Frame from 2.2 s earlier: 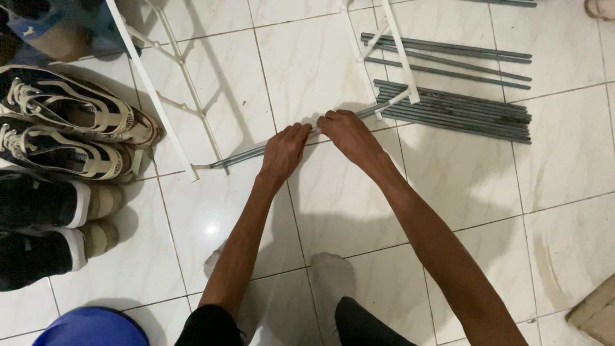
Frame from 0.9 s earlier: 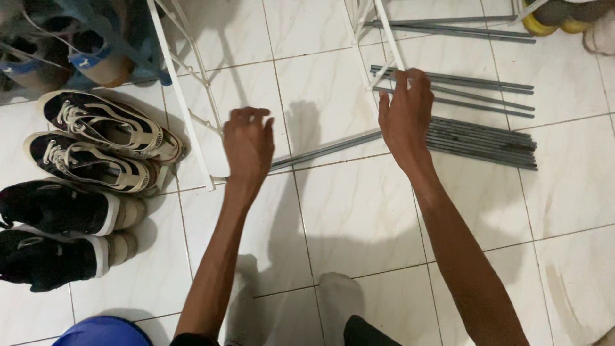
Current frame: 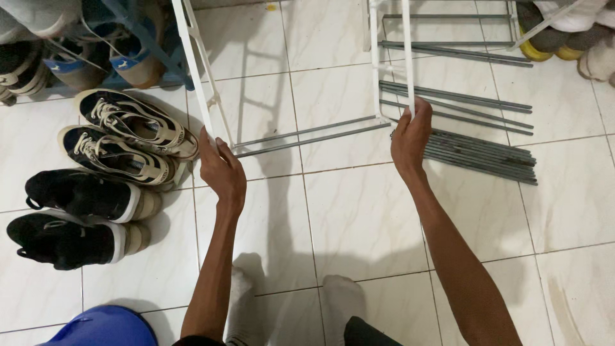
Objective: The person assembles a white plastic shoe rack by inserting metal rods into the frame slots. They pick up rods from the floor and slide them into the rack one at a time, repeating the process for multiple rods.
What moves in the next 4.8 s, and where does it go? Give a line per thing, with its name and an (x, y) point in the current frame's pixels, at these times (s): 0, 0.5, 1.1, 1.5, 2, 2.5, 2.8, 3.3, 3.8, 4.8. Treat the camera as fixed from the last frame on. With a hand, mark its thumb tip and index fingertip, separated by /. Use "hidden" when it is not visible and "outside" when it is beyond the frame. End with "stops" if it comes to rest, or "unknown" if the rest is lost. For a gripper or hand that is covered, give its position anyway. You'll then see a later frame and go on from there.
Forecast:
white plastic shoe rack frame: (303, 77) (298, 73) (301, 94) (292, 97) (285, 127) stops
bundle of gray metal rods: (466, 154) (466, 154) (466, 154) (466, 154) (466, 154) (456, 152) (452, 154) (448, 165) (444, 172) (437, 181)
left hand: (219, 140)/(205, 127) (217, 140)/(204, 126) (212, 138)/(202, 124) (248, 126)/(238, 109) (415, 183)/(418, 166) (418, 177)/(426, 143) (416, 174)/(426, 142) (412, 175)/(422, 152) (410, 177)/(415, 164) (401, 181)/(406, 176)
right hand: (408, 110)/(411, 101) (404, 109)/(408, 97) (395, 103)/(399, 87) (406, 103)/(403, 101) (452, 168)/(452, 166) (437, 176)/(451, 151) (433, 175)/(439, 142) (429, 182)/(437, 156) (428, 185)/(435, 166) (427, 187)/(426, 175)

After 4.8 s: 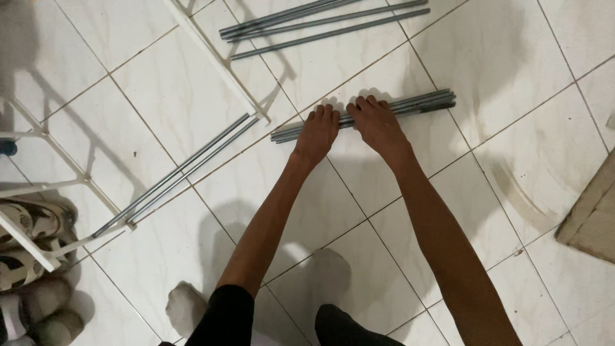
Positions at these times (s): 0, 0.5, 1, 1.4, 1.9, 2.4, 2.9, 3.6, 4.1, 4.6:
bundle of gray metal rods: (363, 116) (314, 138) (247, 164) (216, 170) (205, 180) (197, 181) (194, 166) stops
gray metal rod with rusty end: hidden hidden hidden hidden hidden hidden (204, 173) (125, 144) (119, 143) (110, 137)
left hand: (328, 127)/(331, 119) (280, 154)/(279, 143) (215, 186)/(208, 166) (186, 195)/(172, 176) (176, 201)/(166, 190) (163, 202)/(153, 191) (144, 193)/(140, 184) (92, 173)/(88, 169) (74, 169)/(67, 156) outside
right hand: (357, 126)/(351, 111) (308, 151)/(303, 138) (245, 170)/(236, 166) (214, 183)/(199, 169) (188, 193)/(188, 185) (177, 195)/(177, 187) (162, 191)/(160, 180) (82, 185)/(86, 170) (68, 179)/(80, 159) (60, 178)/(83, 170)

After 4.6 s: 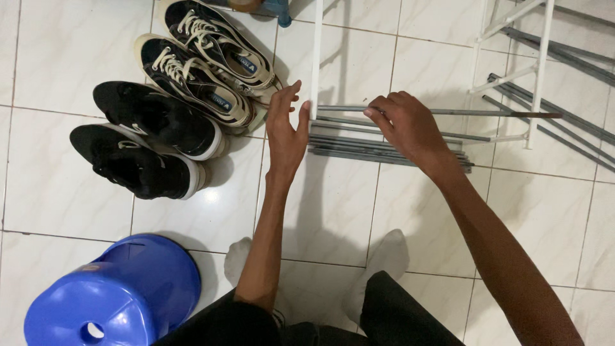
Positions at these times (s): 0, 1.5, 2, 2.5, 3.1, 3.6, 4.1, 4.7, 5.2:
gray metal rod with rusty end: (437, 111) (442, 116) (437, 117) (426, 112) (420, 118) (410, 122) (410, 124) (403, 123) (400, 124)
left hand: (309, 102)/(304, 83) (307, 105)/(304, 98) (306, 103)/(303, 100) (302, 111)/(299, 96) (304, 110)/(302, 93) (406, 116)/(418, 88) (482, 140)/(502, 115) (481, 140)/(523, 125) (477, 144)/(519, 132)
right hand: (368, 112)/(374, 115) (359, 109)/(367, 114) (353, 111)/(359, 113) (347, 109)/(357, 117) (346, 108)/(355, 117) (417, 92)/(419, 105) (519, 127)/(529, 120) (515, 147)/(532, 122) (519, 144)/(534, 118)

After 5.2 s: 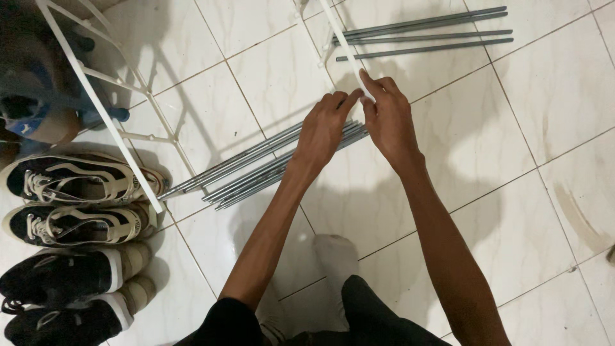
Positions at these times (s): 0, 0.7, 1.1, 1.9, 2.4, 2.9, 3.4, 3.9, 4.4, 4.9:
gray metal rod: hidden hidden hidden hidden hidden hidden hidden hidden (301, 155) (300, 170)
left hand: (335, 122)/(357, 92) (337, 114)/(343, 99) (343, 106)/(335, 112) (341, 109)/(334, 127) (331, 117)/(318, 124) (330, 112)/(320, 130) (328, 111)/(322, 117) (331, 142)/(334, 135) (325, 146)/(328, 141) (350, 146)/(354, 140)
right hand: (367, 101)/(361, 72) (363, 101)/(367, 84) (363, 101)/(366, 85) (363, 105)/(365, 94) (366, 97)/(372, 89) (364, 100)/(369, 93) (362, 100)/(368, 94) (363, 133)/(367, 126) (353, 140)/(353, 129) (376, 136)/(369, 132)

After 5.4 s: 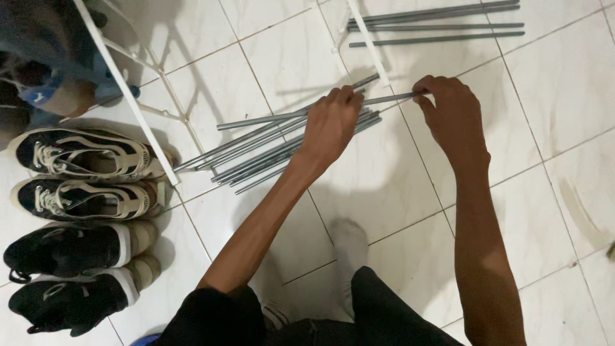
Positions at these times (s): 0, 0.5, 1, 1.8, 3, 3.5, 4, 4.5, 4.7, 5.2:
white plastic shoe rack frame: (245, 77) (245, 77) (245, 77) (245, 77) (227, 52) (226, 51) (224, 52) (221, 52) (219, 51) (215, 48)
gray metal rod: (323, 110) (284, 81) (251, 63) (219, 42) (216, 51) (217, 59) (217, 42) (211, 42) (212, 57) (204, 53)
left hand: (349, 110)/(355, 101) (297, 84)/(295, 77) (225, 78)/(224, 71) (157, 76)/(154, 64) (109, 106)/(94, 96) (117, 109)/(95, 95) (120, 112)/(101, 99) (118, 112)/(99, 101) (119, 113)/(101, 101) (121, 120)/(96, 104)
right hand: (418, 97)/(418, 93) (334, 78)/(331, 62) (253, 66)/(251, 61) (214, 58)/(213, 57) (189, 69)/(200, 69) (186, 78)/(196, 76) (180, 69)/(190, 67) (175, 68)/(179, 66) (162, 83)/(169, 81) (153, 83)/(166, 84)

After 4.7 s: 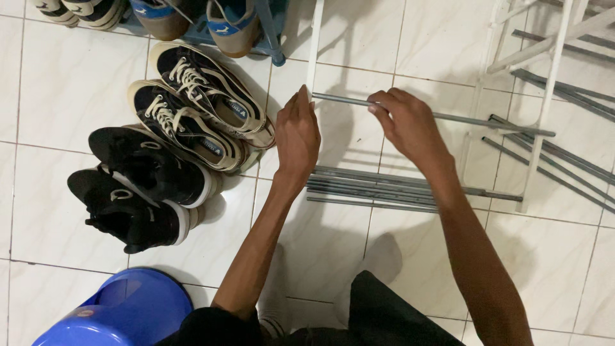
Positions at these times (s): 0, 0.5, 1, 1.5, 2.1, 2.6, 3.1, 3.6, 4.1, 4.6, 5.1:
white plastic shoe rack frame: (423, 101) (425, 98) (423, 100) (420, 99) (422, 97) (424, 103) (405, 104) stops
gray metal rod: (433, 114) (429, 107) (426, 115) (424, 114) (425, 113) (427, 112) (415, 119) (414, 123) (414, 121) (404, 122) (402, 123)
left hand: (310, 106)/(302, 88) (304, 111)/(297, 89) (307, 108)/(301, 88) (304, 111)/(299, 89) (306, 109)/(299, 86) (398, 123)/(414, 93) (511, 138)/(537, 123) (506, 136)/(541, 120) (519, 133)/(533, 127) (520, 132)/(510, 133) (518, 134)/(495, 140)
right hand: (370, 106)/(371, 105) (362, 102)/(366, 105) (343, 110)/(353, 110) (329, 103)/(339, 108) (329, 99)/(337, 106) (418, 118)/(425, 105) (535, 141)/(556, 121) (545, 140)/(559, 122) (542, 141)/(556, 122) (532, 143)/(545, 128) (530, 145)/(542, 128)

